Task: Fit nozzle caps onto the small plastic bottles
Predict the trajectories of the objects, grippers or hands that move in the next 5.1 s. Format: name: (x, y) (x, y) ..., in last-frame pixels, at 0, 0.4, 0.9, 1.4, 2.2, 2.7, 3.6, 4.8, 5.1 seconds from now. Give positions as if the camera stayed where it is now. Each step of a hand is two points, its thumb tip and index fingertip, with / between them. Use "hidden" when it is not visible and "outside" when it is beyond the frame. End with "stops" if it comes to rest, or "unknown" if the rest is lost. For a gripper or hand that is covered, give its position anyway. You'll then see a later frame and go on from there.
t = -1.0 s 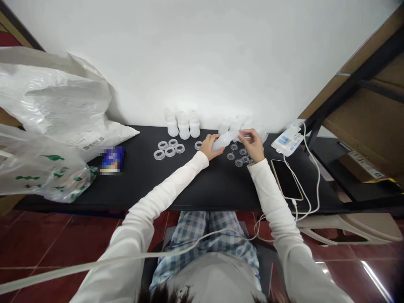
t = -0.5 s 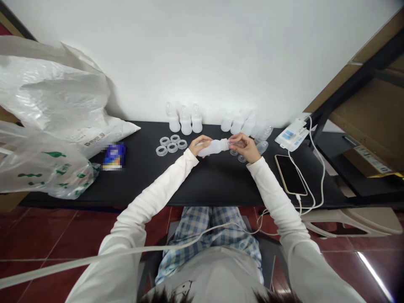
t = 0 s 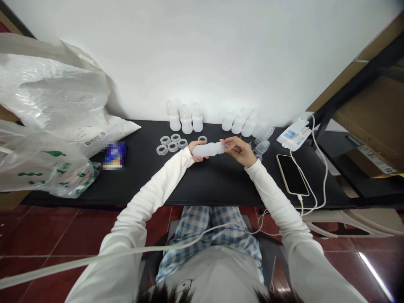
frosted plastic bottle: (206, 151) (215, 149) (217, 151) (216, 146) (207, 141) (209, 149) (214, 144) (208, 124) (208, 124)
nozzle cap with screw ring: (221, 148) (231, 148) (230, 150) (230, 142) (222, 135) (224, 146) (227, 139) (208, 114) (208, 114)
clear dome cover: hidden hidden hidden (246, 131) (241, 127) (228, 145) (231, 136) (209, 108) (209, 108)
translucent screw ring: (203, 140) (203, 140) (203, 140) (203, 140) (203, 140) (203, 140) hidden (206, 142) (212, 142)
left hand: (207, 140)/(213, 151) (220, 154)/(217, 143) (218, 149)/(220, 146) (219, 152)/(218, 141) (210, 141)/(206, 136) (210, 137)/(215, 147) (217, 145)/(210, 139) (210, 143)/(205, 140) (209, 134)/(207, 140)
right hand: (227, 151)/(227, 152) (233, 135)/(229, 146) (226, 146)/(225, 146) (246, 129)/(240, 132) (246, 125)/(244, 120) (224, 141)/(226, 142) (229, 126)/(232, 134) (229, 143)/(230, 145) (235, 149)/(232, 148)

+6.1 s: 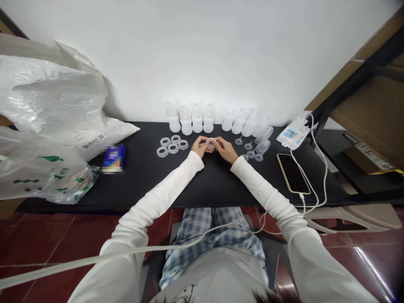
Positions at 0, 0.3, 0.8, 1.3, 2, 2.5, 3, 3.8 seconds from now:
left hand: (214, 138)/(208, 141) (214, 141)/(209, 143) (215, 145)/(208, 142) (216, 143)/(211, 142) (215, 144)/(210, 142) (215, 147)/(210, 144) (214, 147)/(210, 143) (216, 143)/(210, 145)

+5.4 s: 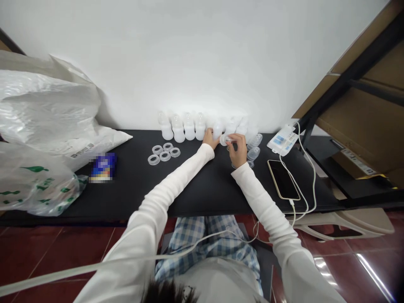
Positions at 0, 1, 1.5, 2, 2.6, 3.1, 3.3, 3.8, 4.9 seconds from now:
frosted plastic bottle: (217, 130) (205, 153) (204, 154) (211, 157) (204, 150) (194, 146) (193, 149) (202, 158) (200, 152)
translucent screw ring: (224, 140) (218, 150) (217, 153) (225, 155) (216, 145) (208, 139) (208, 144) (216, 159) (213, 152)
clear nozzle tip: (226, 140) (222, 149) hidden hidden (222, 143) (214, 136) (215, 143) (221, 160) hidden
clear dome cover: hidden hidden hidden hidden (255, 133) (265, 134) (229, 144) (221, 160) (217, 153)
left hand: (221, 137)/(215, 131) (205, 148)/(201, 149) (200, 144)/(200, 152) (208, 161)/(213, 159) (206, 156)/(202, 148) (196, 148)/(188, 142) (190, 144)/(189, 144) (199, 146)/(201, 155) (197, 143)/(196, 147)
right hand: (227, 141)/(226, 137) (219, 145)/(223, 150) (213, 152)/(212, 148) (225, 142)/(221, 153) (246, 134)/(246, 129) (259, 133)/(264, 128) (233, 143)/(231, 136) (210, 163)/(214, 156) (218, 147)/(215, 149)

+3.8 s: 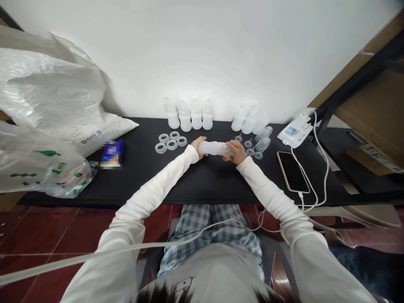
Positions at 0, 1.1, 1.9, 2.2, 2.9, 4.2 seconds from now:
frosted plastic bottle: (210, 148) (208, 141) (214, 146) (212, 137) (191, 127) (191, 127)
translucent screw ring: (224, 149) (221, 142) (225, 147) (220, 134) (190, 118) (190, 118)
clear nozzle tip: (229, 150) hidden hidden hidden (190, 112) (190, 112)
clear dome cover: (230, 150) (226, 142) (229, 147) (224, 133) (190, 109) (190, 109)
translucent screw ring: (182, 141) (182, 141) (182, 141) (182, 141) (180, 140) (216, 142)
clear nozzle tip: (238, 138) hidden hidden hidden (237, 139) (220, 139)
left hand: (206, 136)/(208, 145) (205, 132)/(204, 136) (216, 154)/(216, 141) (213, 144)/(208, 133) (199, 135)/(189, 132) (218, 138)/(212, 140)
right hand: (217, 153)/(221, 146) (226, 137)/(223, 138) (228, 141)/(226, 142) (228, 138)/(228, 132) (229, 143)/(232, 141) (219, 138)/(221, 136)

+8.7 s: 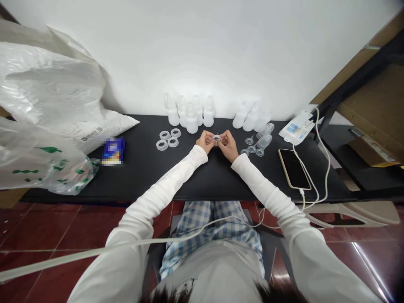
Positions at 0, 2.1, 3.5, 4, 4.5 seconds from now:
frosted plastic bottle: (239, 120) (205, 139) (204, 136) (202, 136) (208, 138)
clear nozzle tip: (217, 139) (222, 136) (225, 133) (223, 135) (226, 140)
clear dome cover: hidden hidden (268, 128) (259, 128) (228, 141)
left hand: (217, 141)/(213, 138) (195, 124)/(201, 134) (210, 138)/(202, 130) (198, 127)/(195, 130) (200, 126)/(201, 136)
right hand: (215, 138)/(220, 139) (222, 139)/(220, 141) (264, 125)/(269, 121) (252, 124)/(261, 121) (224, 144)/(225, 139)

